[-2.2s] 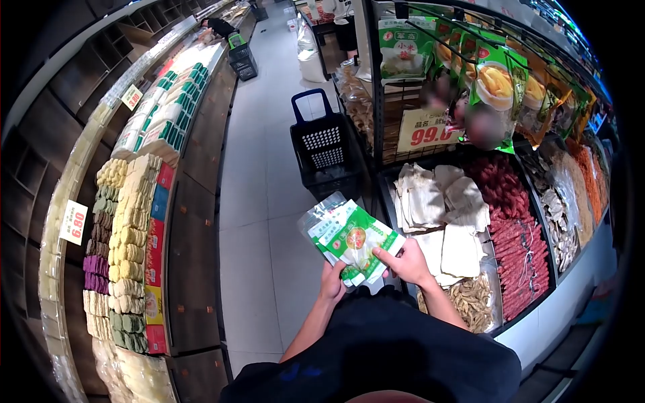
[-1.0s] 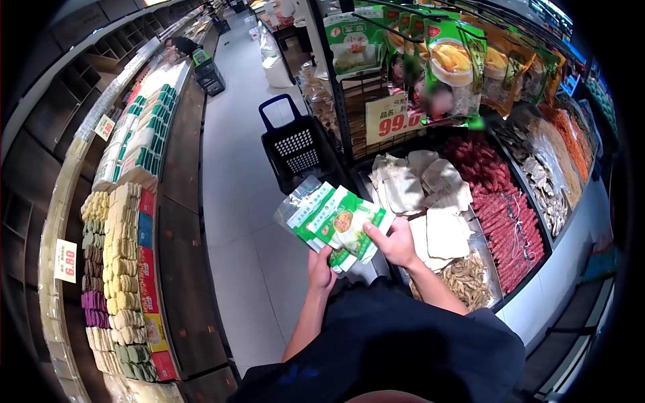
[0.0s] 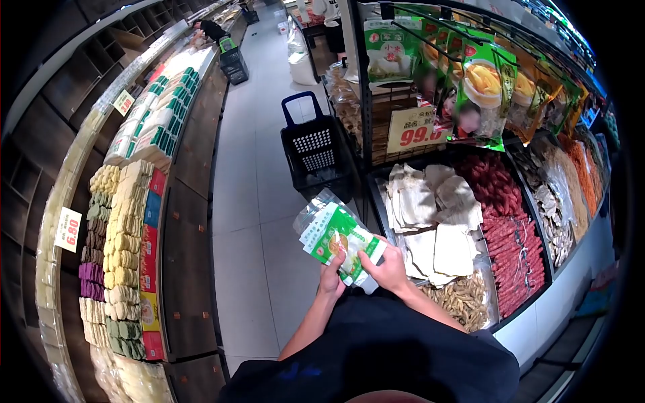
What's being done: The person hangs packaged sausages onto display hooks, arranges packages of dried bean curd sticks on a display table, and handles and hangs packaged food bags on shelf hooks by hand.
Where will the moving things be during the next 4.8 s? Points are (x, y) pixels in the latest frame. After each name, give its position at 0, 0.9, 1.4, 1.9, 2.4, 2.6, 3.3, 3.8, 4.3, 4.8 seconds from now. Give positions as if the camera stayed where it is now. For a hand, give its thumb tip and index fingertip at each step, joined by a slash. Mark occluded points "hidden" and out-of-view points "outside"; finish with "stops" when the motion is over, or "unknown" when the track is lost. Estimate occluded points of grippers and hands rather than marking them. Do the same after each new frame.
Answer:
green and white pickled pepper bag: (391, 50) (394, 55) (488, 144) (475, 127) (461, 114) (461, 112) (406, 58) (393, 53) stops
green and white pepper bag with yellow circle: (345, 247) (342, 258) (346, 261) (348, 263) (346, 266) (345, 267) (346, 266) (344, 265) (356, 267) (354, 267)
clear bag of pickled greens: (317, 212) (314, 222) (319, 222) (326, 223) (323, 225) (322, 227) (321, 225) (319, 226) (332, 228) (333, 227)
left hand: (339, 255)/(341, 240) (342, 269)/(341, 254) (345, 271)/(344, 256) (349, 273)/(349, 258) unknown
right hand: (362, 255)/(364, 243) (402, 78)/(395, 69) (484, 188)/(477, 166) (490, 167)/(481, 142) (474, 138)/(466, 118) (471, 136)/(465, 116) (406, 57)/(401, 53) (381, 125)/(375, 127) (525, 382)/(497, 395) (492, 377)/(488, 382)

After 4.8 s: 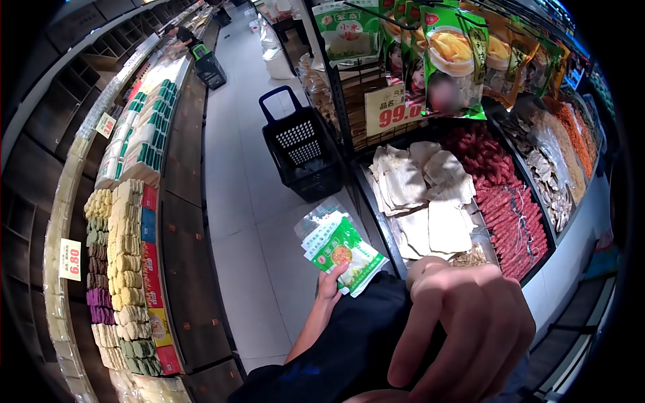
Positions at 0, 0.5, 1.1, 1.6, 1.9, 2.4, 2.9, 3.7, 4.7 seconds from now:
green and white pepper bag with yellow circle: (346, 256) (345, 257) (345, 259) (339, 256) (338, 247) (371, 186) (421, 81) (362, 42) (340, 35)
green and white pepper bag with yellow circle: hidden hidden hidden hidden hidden (334, 251) (334, 253) (332, 252) (326, 239)
right hand: (476, 379)/(471, 384) (458, 384)/(446, 376) (502, 398)/outside (346, 258)/(338, 230) (355, 269)/(355, 230) (395, 204)/(384, 180) (438, 106)/(451, 70) (373, 59)/(377, 33) (355, 252)/(349, 221)

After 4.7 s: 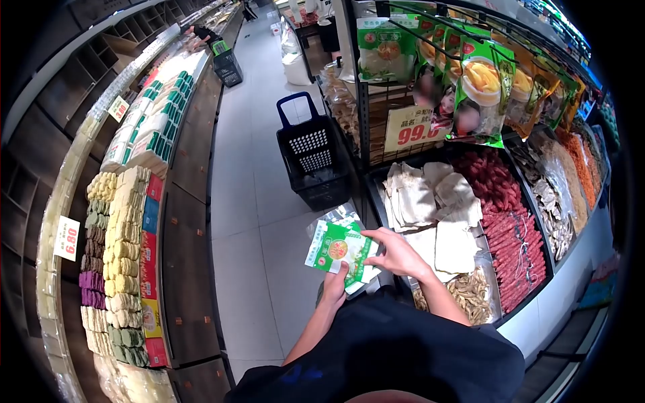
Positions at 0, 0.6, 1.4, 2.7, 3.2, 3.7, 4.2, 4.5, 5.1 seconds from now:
green and white pepper bag with yellow circle: (341, 250) (353, 246) (377, 233) (429, 71) (402, 55) (402, 55) (402, 55) (402, 55) hidden
green and white pickled pepper bag: hidden hidden (344, 257) (343, 267) (347, 263) (375, 241) (484, 108) (478, 108) (409, 60)
clear bag of pickled greens: (338, 218) (323, 224) (322, 220) (321, 231) (326, 229) (349, 251) (348, 251) (343, 254) (342, 251)
left hand: (343, 261)/(347, 251) (347, 267)/(343, 252) (348, 267)/(341, 252) (343, 274)/(339, 261) (346, 272)/(342, 259) (361, 264)/(355, 250) (352, 268)/(349, 256) (345, 267)/(344, 255) (342, 266)/(340, 254)
right hand: (369, 265)/(366, 235) (388, 245)/(380, 227) (394, 254)/(376, 223) (409, 91)/(433, 58) (367, 190)/(370, 155) (385, 274)/(379, 235) (453, 159)/(478, 111) (447, 145)/(465, 103) (384, 88)/(395, 59)

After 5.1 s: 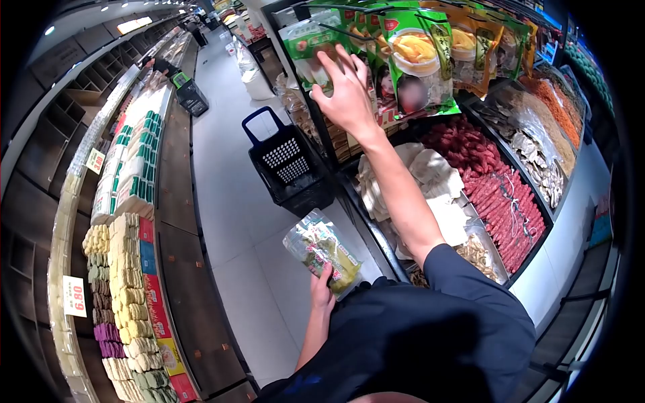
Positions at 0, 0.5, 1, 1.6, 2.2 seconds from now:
clear bag of pickled greens: (324, 252) (324, 247) (362, 170) (390, 94) (386, 91)
right hand: (318, 88)/(322, 56) (341, 291)/(338, 249) (391, 217)/(387, 167) (402, 160)/(418, 106) (396, 150)/(405, 104)

